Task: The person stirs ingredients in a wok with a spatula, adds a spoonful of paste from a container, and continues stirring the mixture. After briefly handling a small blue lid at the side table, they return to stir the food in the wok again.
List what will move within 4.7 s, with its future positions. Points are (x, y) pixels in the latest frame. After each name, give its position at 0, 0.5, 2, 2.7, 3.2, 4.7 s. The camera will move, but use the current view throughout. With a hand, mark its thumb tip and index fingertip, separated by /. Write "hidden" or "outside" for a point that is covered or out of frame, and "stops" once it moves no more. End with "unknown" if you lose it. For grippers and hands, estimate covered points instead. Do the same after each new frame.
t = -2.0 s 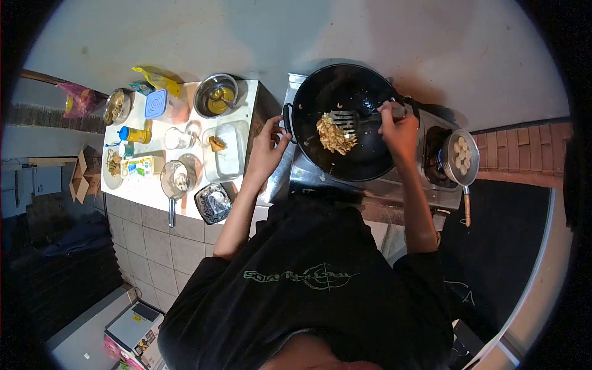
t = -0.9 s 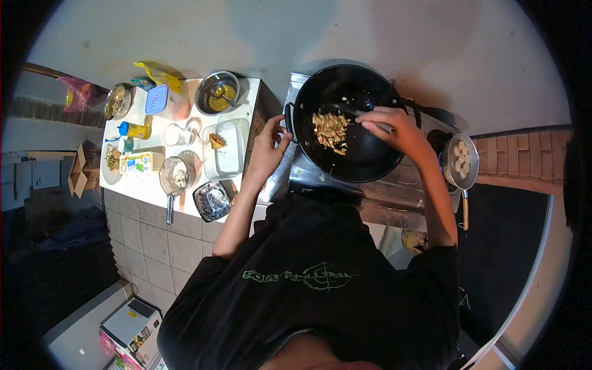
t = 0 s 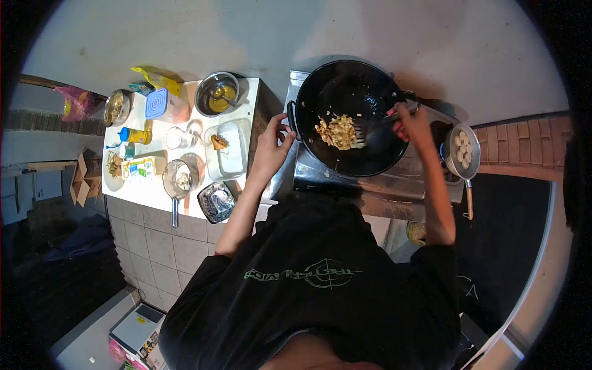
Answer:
slotted metal spatula with gray handle: (381, 122) (353, 146) (369, 148) (366, 143) (399, 98) (375, 107)
left hand: (294, 134)/(287, 115) (288, 133)/(287, 115) (292, 143)/(284, 138) (292, 174)/(292, 175) (298, 179)/(302, 194) (281, 169)/(282, 185)
right hand: (396, 106)/(392, 115) (357, 182)/(352, 163) (378, 166)/(376, 157) (370, 157)/(367, 151) (406, 98)/(407, 96) (387, 101)/(382, 106)

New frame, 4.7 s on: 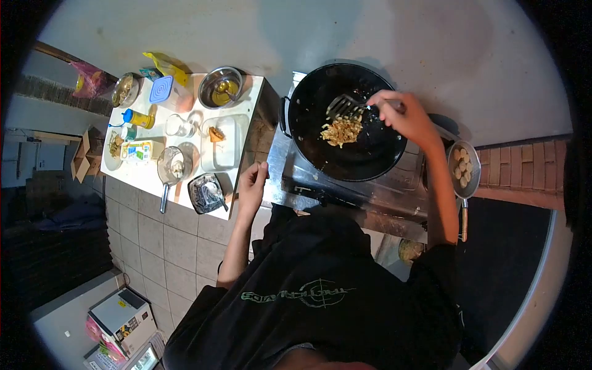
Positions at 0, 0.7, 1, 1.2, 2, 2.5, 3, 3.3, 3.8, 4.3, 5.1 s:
slotted metal spatula with gray handle: (365, 107) (388, 117) (348, 111) (350, 112) (338, 153) (340, 125) (370, 101) (361, 99) (352, 88) (354, 96) (358, 104)
left hand: (266, 163)/(266, 179) (258, 153)/(256, 168) (251, 144)/(247, 160) (247, 139)/(244, 155) (257, 135)/(253, 152) (260, 129)/(257, 147) (260, 130)/(260, 148) (260, 128)/(259, 145) (255, 132)/(254, 150) (257, 133)/(255, 152) (261, 141)/(262, 159)
right hand: (378, 101)/(373, 106) (400, 95)/(397, 106) (358, 115)/(356, 114) (359, 133)/(359, 125) (333, 179)/(332, 168) (334, 138)/(337, 136) (375, 110)/(375, 110) (373, 108)/(369, 107) (367, 92)/(361, 94) (366, 104)/(356, 104) (372, 106)/(368, 105)

